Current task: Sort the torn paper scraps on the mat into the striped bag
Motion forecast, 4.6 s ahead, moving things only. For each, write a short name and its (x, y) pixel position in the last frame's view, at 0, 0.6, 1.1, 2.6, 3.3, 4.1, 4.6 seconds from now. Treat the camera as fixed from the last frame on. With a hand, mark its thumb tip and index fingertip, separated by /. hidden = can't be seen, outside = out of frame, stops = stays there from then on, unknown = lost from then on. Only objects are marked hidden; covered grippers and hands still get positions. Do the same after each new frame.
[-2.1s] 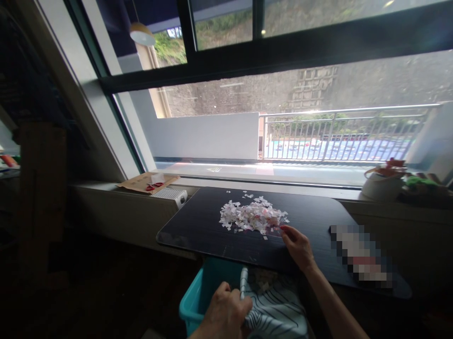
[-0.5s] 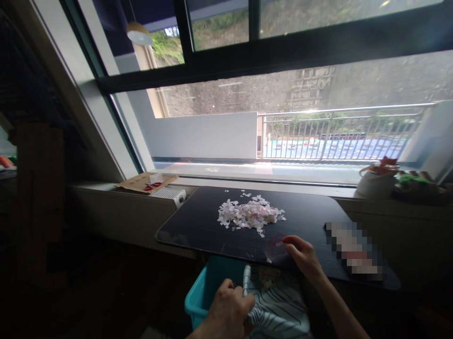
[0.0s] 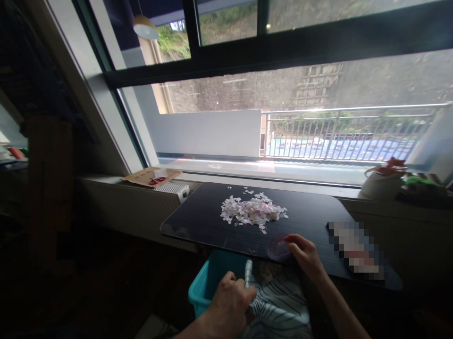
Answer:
clear pink plastic scraper: (279, 246) (273, 230) (269, 228) (272, 240) (271, 240) stops
small white paper scrap: hidden (263, 238) (263, 238) (262, 251) (264, 256) hidden hidden
small white paper scrap: hidden hidden hidden (261, 238) (261, 238) (261, 245) (260, 252)
right hand: (290, 244)/(285, 242) (281, 232)/(278, 228) (278, 233)/(275, 228) (282, 239)/(278, 237) stops

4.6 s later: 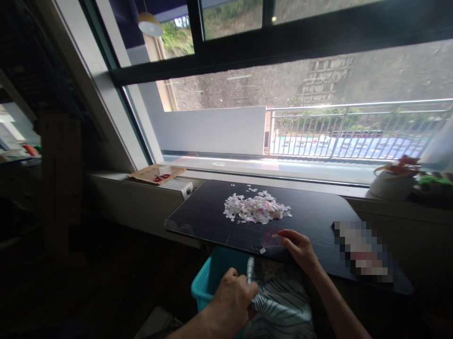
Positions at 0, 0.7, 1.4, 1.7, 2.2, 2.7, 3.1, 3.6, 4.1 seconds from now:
clear pink plastic scraper: (272, 240) (271, 242) (274, 234) (270, 237) (273, 239) (268, 236) (233, 226) (217, 229) (211, 240)
teal plastic bin: (219, 278) (219, 278) (236, 279) (236, 279) (237, 279) (236, 279) (198, 273) (188, 273) (187, 276)
striped bag lining a bin: (280, 297) (280, 297) (295, 303) (295, 301) (295, 302) (295, 301) (255, 291) (241, 283) (240, 287)
left hand: (258, 309)/(252, 302) (258, 311)/(253, 302) (272, 324)/(269, 308) (273, 323)/(270, 307) (275, 323)/(270, 307) (275, 320)/(269, 305) (232, 300)/(228, 289) (224, 302)/(219, 291) (221, 306)/(218, 293)
right hand: (283, 238)/(279, 236) (282, 240)/(278, 238) (283, 235)/(279, 232) (280, 237)/(276, 234) (284, 237)/(280, 235) (279, 237)/(276, 234) (242, 227)/(240, 226) (223, 229)/(222, 229) (221, 236)/(220, 237)

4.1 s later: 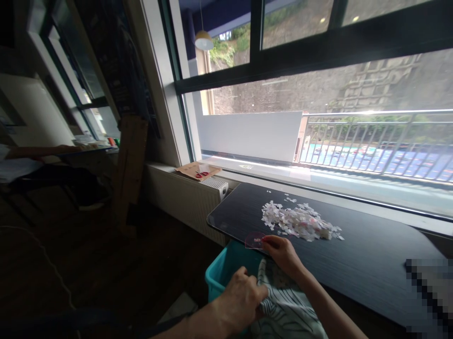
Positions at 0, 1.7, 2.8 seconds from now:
teal plastic bin: (231, 272) (248, 303) (217, 250)
striped bag lining a bin: (287, 301) (307, 330) (290, 284)
left hand: (267, 315)/(262, 300) outside (234, 323)/(233, 314)
right hand: (265, 241)/(262, 242) (328, 332)/outside (339, 236)/(324, 231)

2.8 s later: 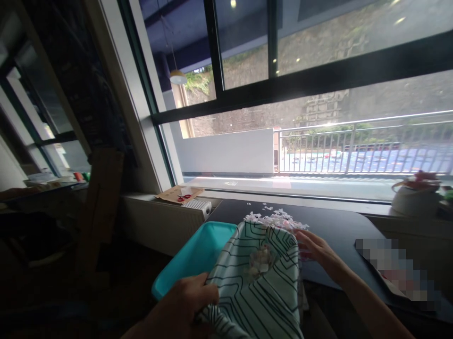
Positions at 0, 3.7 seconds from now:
teal plastic bin: (195, 264) (213, 260)
left hand: (212, 326)/(211, 318) (236, 319)/(227, 314)
right hand: (297, 232)/(290, 231) (277, 247)/(269, 244)

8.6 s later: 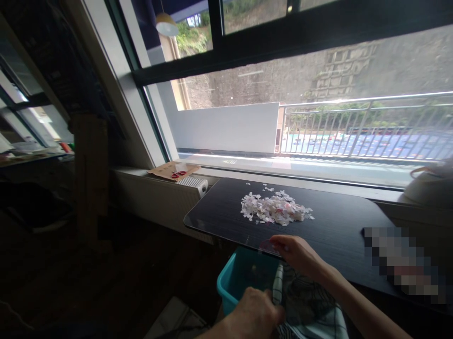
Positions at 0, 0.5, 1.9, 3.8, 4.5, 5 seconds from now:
clear pink plastic scraper: (267, 247) (283, 219) (284, 246) (284, 215) (287, 225) (283, 224)
teal plastic bin: (247, 281) (232, 281) (227, 280) stops
striped bag lining a bin: (309, 304) (294, 299) (287, 301) (284, 294) stops
left hand: outside/(276, 321) (261, 335)/(257, 321) (253, 330)/(253, 322) (259, 328)/(249, 320) (259, 331)/(249, 321) (255, 329)/(249, 321)
right hand: (276, 242)/(268, 240) (292, 224)/(285, 221) (296, 245)/(286, 242) (295, 221)/(288, 216) (297, 228)/(290, 223) (294, 227)/(287, 222)

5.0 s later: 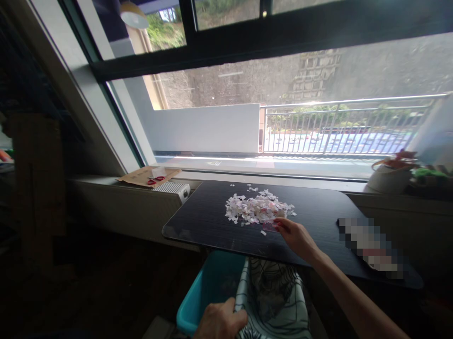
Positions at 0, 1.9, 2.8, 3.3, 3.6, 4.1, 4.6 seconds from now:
clear pink plastic scraper: (269, 225) (258, 233) (251, 241) (270, 221) (270, 218) (271, 224) (276, 224)
teal plastic bin: (212, 291) (228, 292) (230, 290) (222, 292) (214, 291) stops
striped bag lining a bin: (273, 299) (289, 301) (290, 302) (283, 300) (275, 299) stops
left hand: outside/(239, 333) outside/(252, 332) outside/(256, 333) (255, 338)/(247, 333) (245, 334)/(238, 333) (245, 337)/(239, 335) outside/(240, 337)
right hand: (279, 227)/(273, 222) (266, 232)/(263, 228) (256, 244)/(254, 239) (275, 223)/(273, 219) (277, 220)/(273, 216) (277, 226)/(273, 222) (285, 225)/(280, 220)

